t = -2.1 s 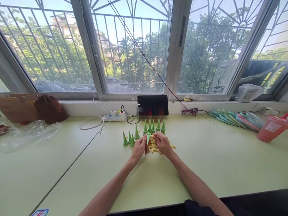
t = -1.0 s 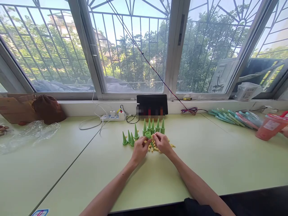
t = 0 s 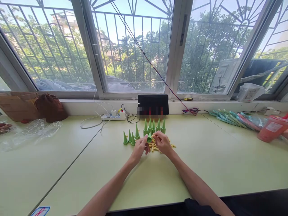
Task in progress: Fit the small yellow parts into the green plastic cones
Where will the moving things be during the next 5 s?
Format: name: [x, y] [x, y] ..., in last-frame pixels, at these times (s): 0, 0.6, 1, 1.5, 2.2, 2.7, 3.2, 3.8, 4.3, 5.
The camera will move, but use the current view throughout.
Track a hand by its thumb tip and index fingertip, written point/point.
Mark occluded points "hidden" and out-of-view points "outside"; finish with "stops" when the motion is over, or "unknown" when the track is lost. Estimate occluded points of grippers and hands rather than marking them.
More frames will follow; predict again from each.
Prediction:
left hand: [149, 136]/[150, 145] [153, 141]/[150, 147] [153, 141]/[151, 146] [151, 140]/[152, 138] [150, 136]/[151, 144] [153, 140]/[150, 145] [152, 140]/[148, 146] [152, 138]/[151, 143] [152, 138]/[151, 143] [152, 139]/[150, 145]
right hand: [154, 135]/[153, 139] [155, 135]/[156, 140] [154, 135]/[156, 141] [154, 135]/[156, 141] [155, 135]/[153, 138] [154, 135]/[155, 140] [153, 136]/[156, 142] [151, 138]/[153, 143] [149, 141]/[153, 142] [149, 141]/[154, 142]

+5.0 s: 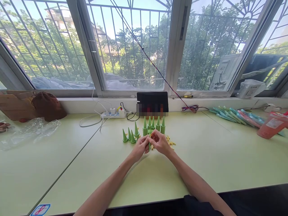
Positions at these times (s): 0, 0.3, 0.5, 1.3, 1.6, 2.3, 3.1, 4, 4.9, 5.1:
green plastic cone: [149, 139] [149, 139] [149, 139] [150, 138] [150, 139] [150, 140] [150, 139] [152, 139] [148, 135] [146, 133]
left hand: [151, 137]/[149, 143] [151, 137]/[149, 143] [151, 137]/[149, 143] [151, 135]/[149, 142] [151, 135]/[151, 141] [151, 136]/[153, 138] [150, 135]/[152, 139] [153, 137]/[153, 134] [151, 137]/[152, 137] [149, 136]/[148, 140]
right hand: [149, 139]/[153, 139] [149, 139]/[153, 140] [149, 139]/[153, 140] [150, 140]/[153, 135] [149, 139]/[151, 133] [149, 137]/[149, 137] [148, 139]/[147, 133] [154, 132]/[151, 131] [152, 132]/[151, 136] [153, 131]/[152, 135]

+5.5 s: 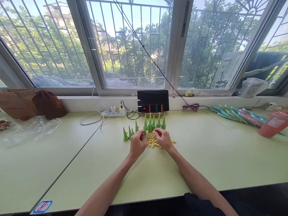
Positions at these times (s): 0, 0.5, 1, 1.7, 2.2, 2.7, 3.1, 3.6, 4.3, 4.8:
left hand: [148, 133]/[143, 139] [145, 133]/[143, 138] [144, 134]/[142, 140] [146, 137]/[145, 142] [146, 137]/[145, 141] [147, 138]/[146, 140] [148, 138]/[146, 133] [151, 139]/[152, 137] [151, 137]/[152, 140] [149, 136]/[151, 141]
right hand: [154, 131]/[153, 134] [148, 143]/[147, 141] [148, 146]/[146, 146] [151, 143]/[149, 144] [151, 143]/[150, 145] [151, 141]/[151, 143] [152, 137]/[152, 139] [153, 134]/[150, 134] stops

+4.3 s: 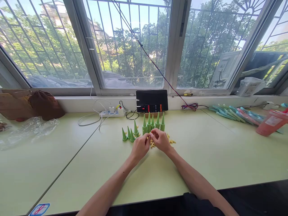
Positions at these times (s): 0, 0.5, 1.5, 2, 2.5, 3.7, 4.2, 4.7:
small yellow plastic part: [149, 134] [149, 134] [150, 133] [151, 132] [151, 132] [151, 132] [152, 130] [153, 128]
left hand: [150, 137]/[151, 140] [149, 136]/[150, 141] [150, 136]/[150, 141] [146, 134]/[144, 128] [146, 135]/[145, 131] [148, 140]/[146, 141] [148, 136]/[146, 140] [148, 134]/[148, 135]

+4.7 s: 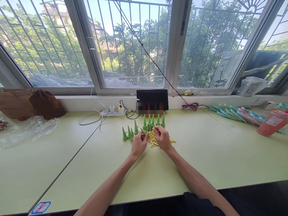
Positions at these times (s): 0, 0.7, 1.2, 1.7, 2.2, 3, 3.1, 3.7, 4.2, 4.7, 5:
small yellow plastic part: [153, 128] [150, 131] stops
left hand: [149, 133]/[148, 135] [147, 132]/[144, 138] [147, 132]/[144, 139] [147, 132]/[147, 130] [151, 133]/[148, 130] [151, 133]/[149, 133] [151, 133]/[149, 134] [151, 133]/[148, 136] [151, 133]/[148, 134] stops
right hand: [155, 129]/[153, 131] [152, 131]/[150, 132] stops

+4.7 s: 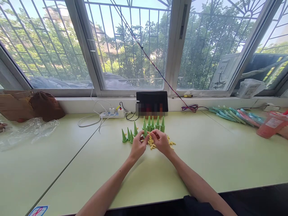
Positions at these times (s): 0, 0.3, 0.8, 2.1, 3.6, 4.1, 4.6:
right hand: [151, 134]/[150, 136] [151, 133]/[151, 138] [150, 135]/[151, 139] [150, 134]/[152, 139] [150, 135]/[150, 135] [151, 134]/[151, 138] [151, 133]/[155, 141]

